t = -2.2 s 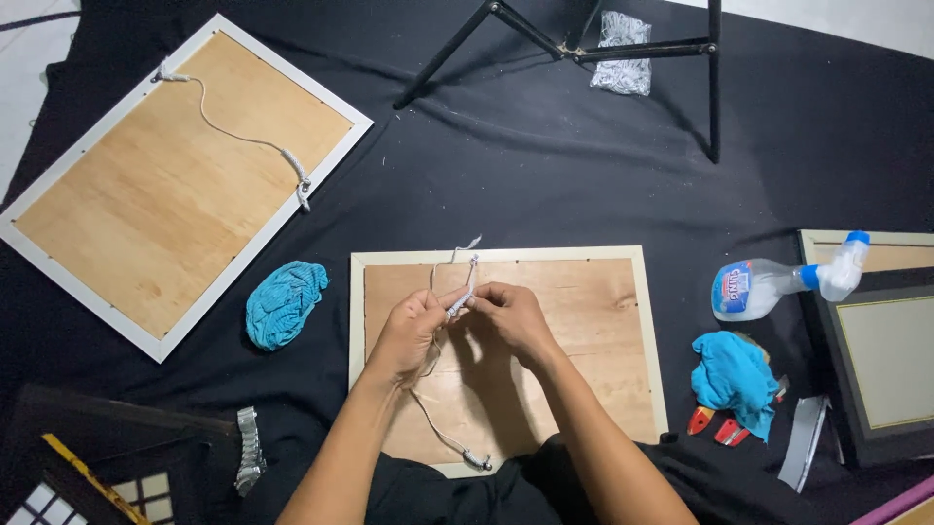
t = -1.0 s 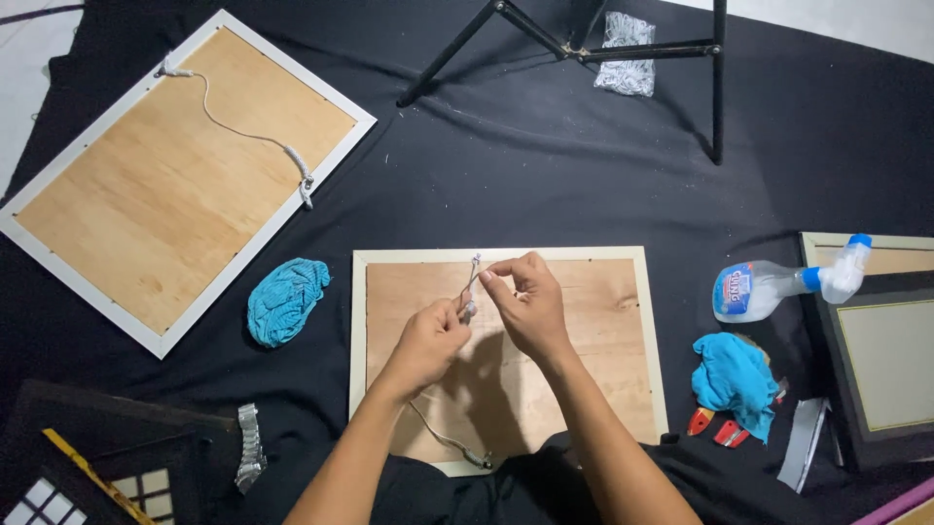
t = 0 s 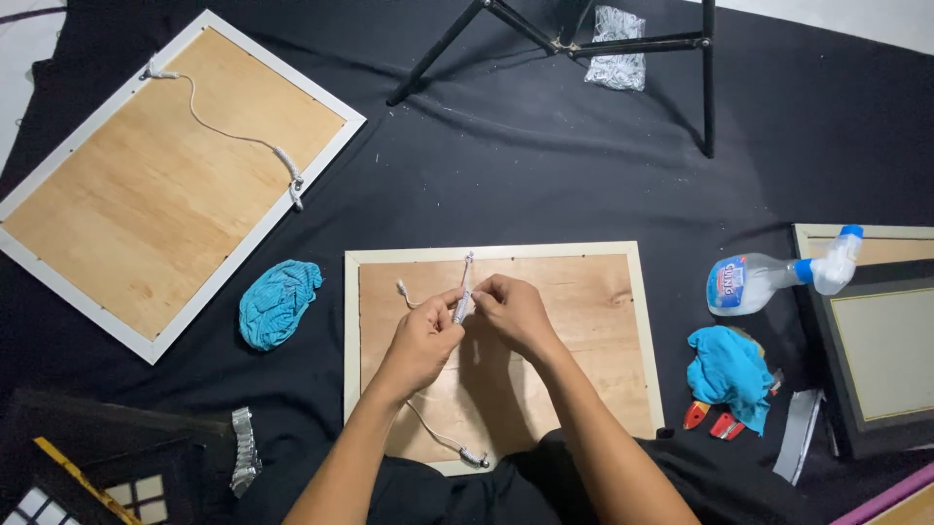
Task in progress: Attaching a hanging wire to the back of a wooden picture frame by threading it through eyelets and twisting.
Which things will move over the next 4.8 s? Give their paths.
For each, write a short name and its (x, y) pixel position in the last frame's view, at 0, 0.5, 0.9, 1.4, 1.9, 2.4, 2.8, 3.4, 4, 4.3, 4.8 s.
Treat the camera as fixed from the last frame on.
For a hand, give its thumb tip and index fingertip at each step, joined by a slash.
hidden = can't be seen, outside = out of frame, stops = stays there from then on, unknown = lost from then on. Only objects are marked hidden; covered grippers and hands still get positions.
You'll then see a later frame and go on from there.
left hand: (455, 340)/(445, 348) (453, 334)/(458, 327) (456, 341)/(458, 334) (459, 342)/(464, 334) (458, 342)/(448, 344) (464, 327)/(447, 334) (452, 323)/(438, 326) (456, 336)/(444, 344) (458, 344)/(463, 336) (458, 347)/(454, 345) (456, 338)/(446, 343)
right hand: (479, 298)/(475, 302) (487, 279)/(482, 292) (485, 273)/(479, 281) (470, 284)/(471, 292) (468, 285)/(473, 293) (487, 305)/(483, 291) (471, 301)/(466, 304) (469, 294)/(468, 297) (476, 277)/(472, 286) (470, 283)/(470, 291) (477, 310)/(480, 291)

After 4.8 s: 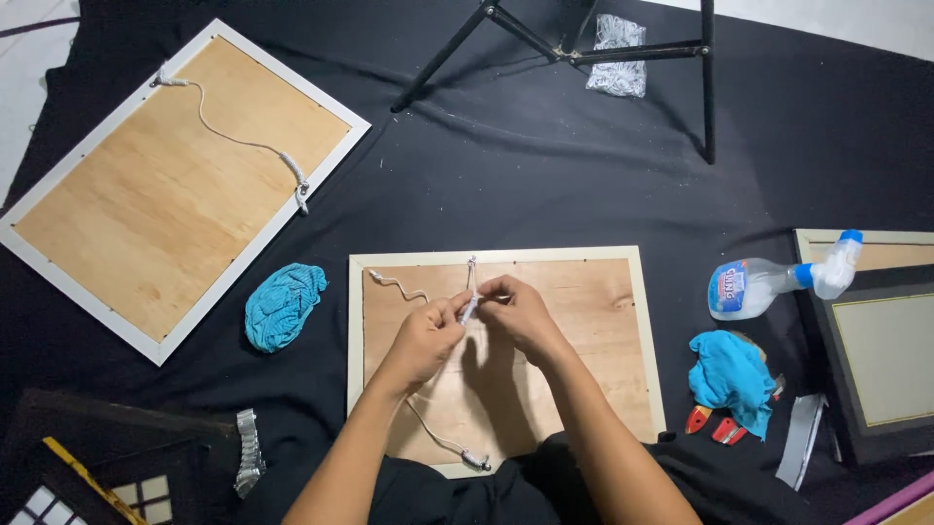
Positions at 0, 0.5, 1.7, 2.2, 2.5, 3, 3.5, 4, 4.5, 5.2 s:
right hand: (480, 311)/(483, 293) (486, 291)/(481, 301) (479, 302)/(478, 293) (491, 292)/(484, 302) (485, 278)/(482, 285) (477, 279)/(475, 287) (472, 285)/(468, 258) (497, 293)/(507, 284) (483, 279)/(495, 273) (491, 297)/(468, 291)

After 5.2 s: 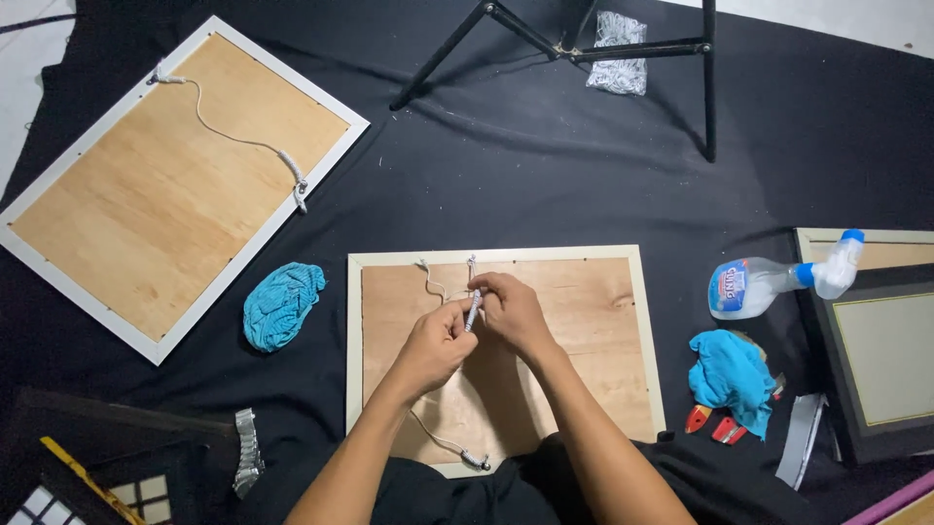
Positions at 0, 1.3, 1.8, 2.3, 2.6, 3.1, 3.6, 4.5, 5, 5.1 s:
right hand: (490, 296)/(467, 290) (490, 272)/(487, 283) (476, 278)/(464, 274) (482, 286)/(485, 273) (486, 287)/(478, 258) (481, 308)/(471, 286) (486, 297)/(476, 287) (494, 269)/(489, 281) (489, 289)/(468, 267) (490, 291)/(475, 269)

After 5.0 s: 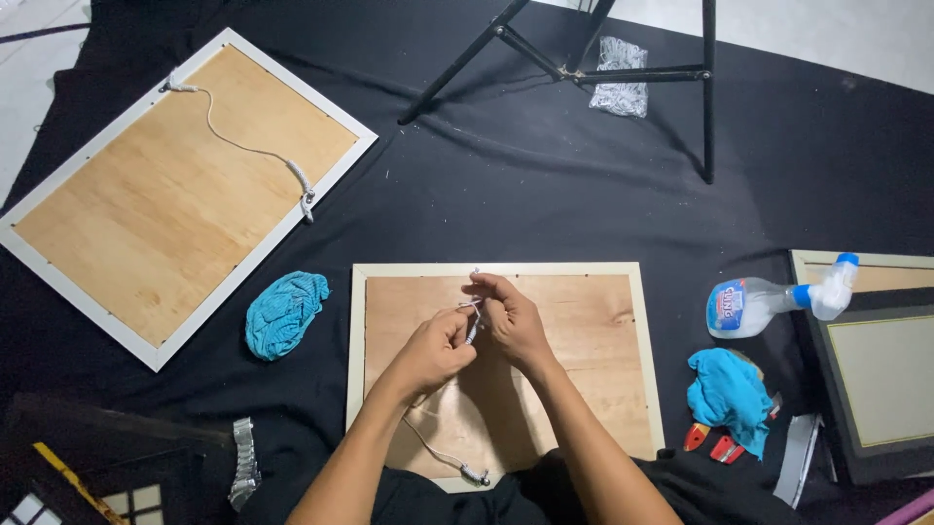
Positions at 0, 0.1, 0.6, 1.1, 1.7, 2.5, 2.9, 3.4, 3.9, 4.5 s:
left hand: (472, 357)/(451, 358) (470, 358)/(454, 357) (468, 356)/(452, 356) (470, 358)/(451, 356) (464, 360)/(449, 360) (467, 351)/(484, 314) (464, 354)/(455, 358) (463, 347)/(449, 351) (459, 351)/(447, 356) (471, 363)/(456, 359)
right hand: (490, 301)/(469, 278) (490, 302)/(476, 280) (475, 299)/(472, 285) (479, 306)/(469, 289) (498, 315)/(488, 296) (499, 313)/(478, 302) (478, 312)/(470, 295) (476, 309)/(472, 298) (496, 313)/(490, 293) (498, 289)/(496, 297)

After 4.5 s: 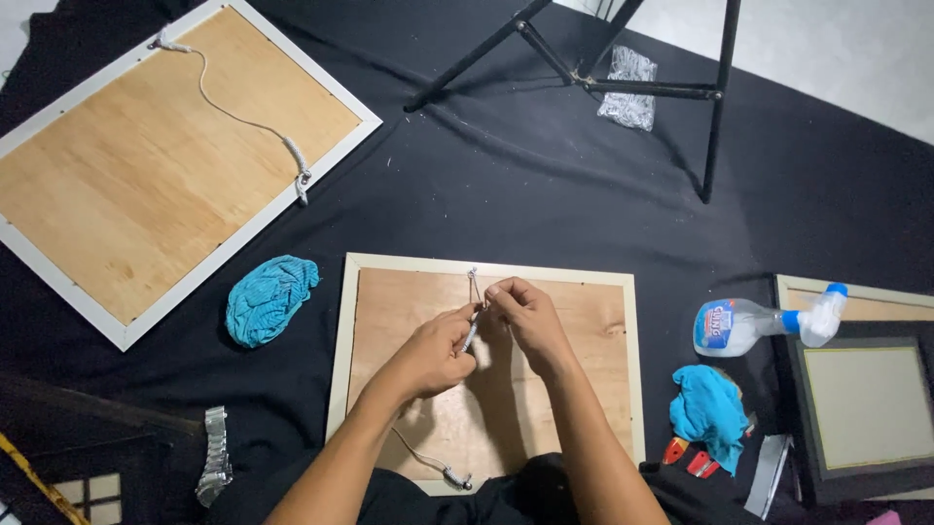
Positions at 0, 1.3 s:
right hand: (492, 290)/(488, 298) (493, 292)/(498, 275)

